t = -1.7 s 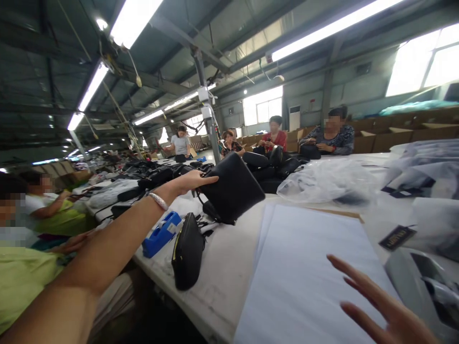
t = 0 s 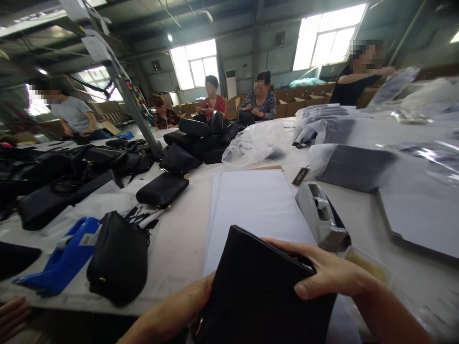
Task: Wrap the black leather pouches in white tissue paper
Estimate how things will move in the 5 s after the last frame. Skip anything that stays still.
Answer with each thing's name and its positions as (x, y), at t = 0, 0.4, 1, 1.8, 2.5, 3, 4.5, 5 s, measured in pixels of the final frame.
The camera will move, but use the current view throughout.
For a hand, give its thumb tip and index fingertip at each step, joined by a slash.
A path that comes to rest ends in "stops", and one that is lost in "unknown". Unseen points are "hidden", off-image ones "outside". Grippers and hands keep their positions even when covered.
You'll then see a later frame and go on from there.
black leather pouch: (267, 294) (255, 289) (259, 227) (257, 233) stops
left hand: (214, 276)/(239, 271) outside/(218, 273) (222, 252)/(227, 226) (257, 242)/(254, 217) (256, 241)/(253, 217) (252, 240)/(253, 217) (250, 243)/(252, 219) (253, 243)/(251, 219)
right hand: (297, 289)/(264, 240) (305, 278)/(279, 247) (272, 196)/(280, 184) (309, 220)/(311, 201) (350, 278)/(350, 266) (279, 186)/(280, 189) (266, 179)/(269, 177) (268, 175)/(271, 173)

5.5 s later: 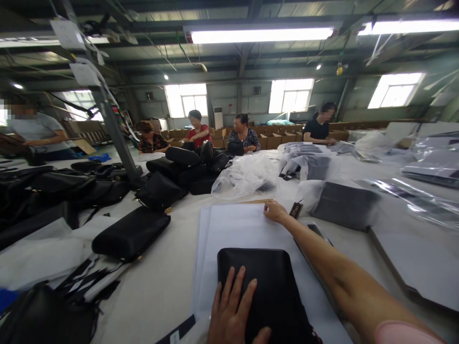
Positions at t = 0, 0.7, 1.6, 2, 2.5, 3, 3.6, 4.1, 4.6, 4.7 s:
black leather pouch: (262, 296) (262, 296) (262, 296) (262, 296) (262, 296) (262, 296) (261, 316) (275, 313) (267, 292) (267, 292)
white tissue paper sheet: (250, 241) (249, 239) (262, 248) (288, 270) (309, 307) (293, 306) (294, 304) (300, 332) outside outside
left hand: (256, 323)/(255, 282) (261, 320)/(253, 281) (244, 293)/(243, 260) (232, 217)/(238, 208) (206, 282)/(227, 277) (211, 307)/(228, 298) (222, 312)/(236, 299) outside outside outside
right hand: (263, 211)/(264, 207) (272, 209)/(276, 207) (281, 199)/(280, 198) (313, 226)/(305, 220) (359, 283)/(351, 274) outside (294, 325)/(294, 298) (321, 336)/(310, 308) outside outside/(293, 326)

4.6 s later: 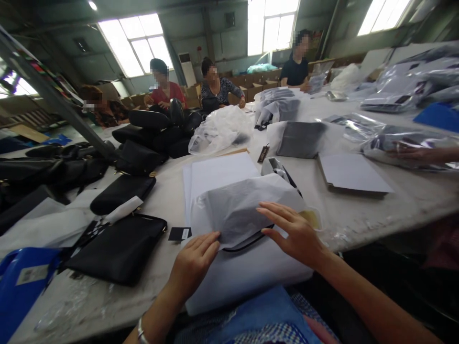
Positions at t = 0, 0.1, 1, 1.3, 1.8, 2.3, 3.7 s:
white tissue paper sheet: (245, 214) (242, 214) (241, 224) (241, 226) (239, 214) (237, 210) (235, 208)
left hand: (217, 249)/(220, 245) (222, 248)/(222, 244) (231, 232)/(241, 221) (233, 234)/(241, 222) (241, 243)/(239, 219) (232, 231)/(236, 231) (240, 225)/(243, 213)
right hand: (265, 229)/(259, 212) (250, 233)/(243, 210) (277, 270)/(270, 260) (273, 262)/(272, 265) (265, 224)/(264, 225) (258, 222)/(253, 225) (292, 182)/(292, 175)

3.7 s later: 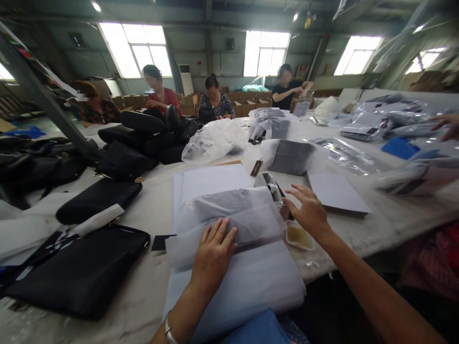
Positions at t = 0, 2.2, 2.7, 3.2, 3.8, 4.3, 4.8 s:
white tissue paper sheet: (228, 224) (219, 211) hidden hidden (220, 225) (223, 225) (222, 229)
right hand: (285, 199)/(285, 192) (244, 215)/(248, 200) (279, 196)/(279, 200) (281, 194)/(282, 199) (290, 217)/(287, 221) (301, 221)/(292, 220) (217, 233)/(223, 231)

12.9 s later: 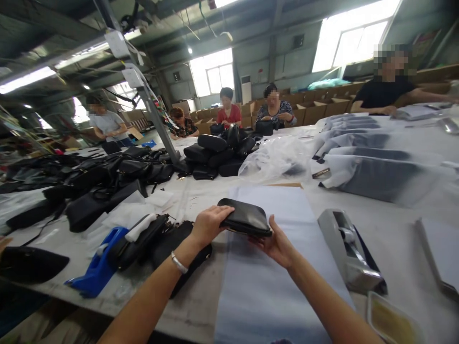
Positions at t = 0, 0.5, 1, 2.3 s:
black leather pouch: (245, 218) (270, 248) (277, 287) (281, 258)
left hand: (227, 224)/(234, 209) (232, 258)/(223, 230) (228, 307)/(232, 282) (266, 200)/(264, 196)
right hand: (270, 216)/(254, 221) (292, 244)/(286, 234) (300, 265)/(290, 247) (306, 251)/(312, 240)

